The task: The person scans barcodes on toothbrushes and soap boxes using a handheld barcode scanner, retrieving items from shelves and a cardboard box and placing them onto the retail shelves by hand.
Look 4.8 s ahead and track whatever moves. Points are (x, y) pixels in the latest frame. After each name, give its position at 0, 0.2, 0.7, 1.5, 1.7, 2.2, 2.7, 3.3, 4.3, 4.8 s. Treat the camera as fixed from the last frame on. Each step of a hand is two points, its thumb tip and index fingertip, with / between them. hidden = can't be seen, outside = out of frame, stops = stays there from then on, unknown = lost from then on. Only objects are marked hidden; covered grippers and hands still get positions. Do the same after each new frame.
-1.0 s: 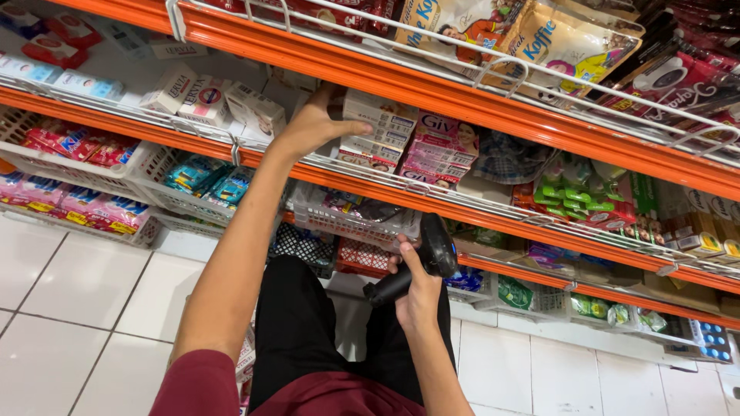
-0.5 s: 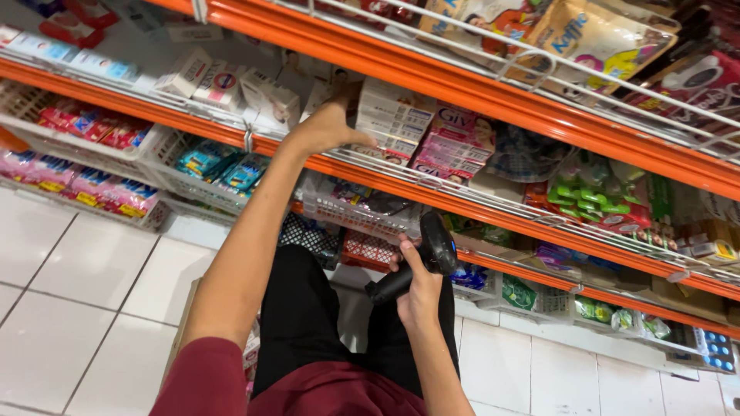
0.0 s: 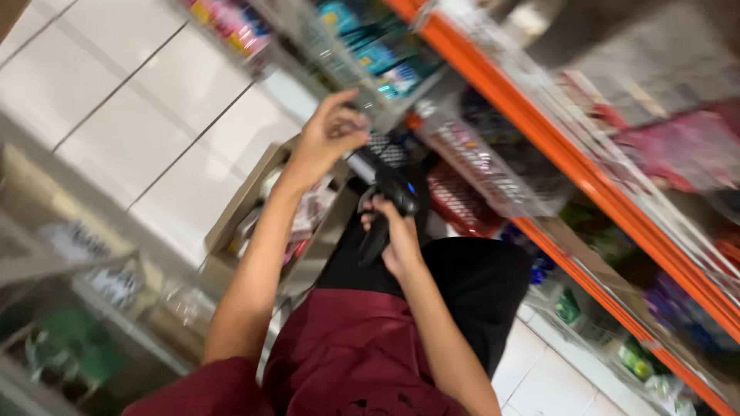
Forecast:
black handheld barcode scanner: (390, 202) (340, 197) (328, 190) (312, 190) (312, 190) (320, 187) (334, 189) (433, 309) (450, 271) (445, 261)
white and pink Lervia soap box: hidden hidden hidden hidden hidden (278, 212) (257, 217) (362, 252) (405, 255) (407, 239)
left hand: (365, 144)/(355, 99) (263, 203)/(259, 191) (279, 245)/(270, 243) (306, 205)/(290, 196) (311, 205)/(301, 188) (289, 216)/(268, 206) (242, 209)/(250, 196) (360, 296)/(366, 199) (396, 282)/(392, 223) (407, 276)/(386, 199)
right hand: (379, 202)/(377, 198) (332, 184)/(328, 186) (315, 188)/(315, 188) (302, 192)/(303, 191) (302, 192)/(304, 191) (308, 188)/(310, 189) (322, 187)/(319, 187) (426, 331)/(430, 297) (420, 274)/(428, 254) (440, 250)/(428, 237)

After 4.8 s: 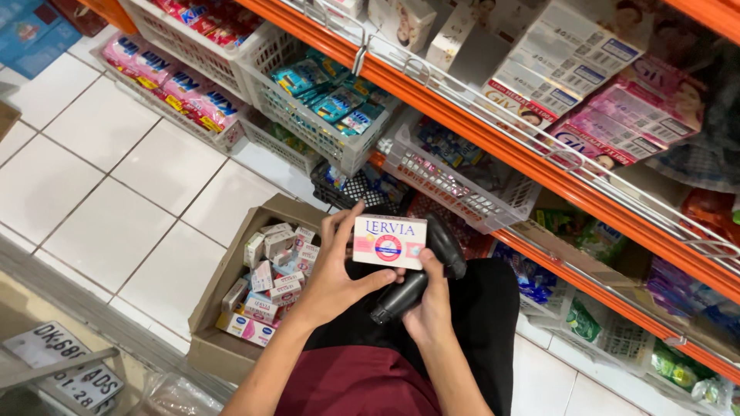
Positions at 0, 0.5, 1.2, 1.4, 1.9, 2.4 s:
black handheld barcode scanner: (432, 261) (413, 235) (407, 223) stops
white and pink Lervia soap box: (390, 242) (366, 231) outside outside (395, 2) (352, 5)
left hand: (392, 276)/(361, 201) (374, 268)/(343, 194) (360, 21)/outside (390, 3)/outside (402, 4)/(388, 11) (359, 26)/outside
right hand: (425, 249)/(413, 240) (384, 249)/(386, 229) (380, 229)/(391, 218) stops

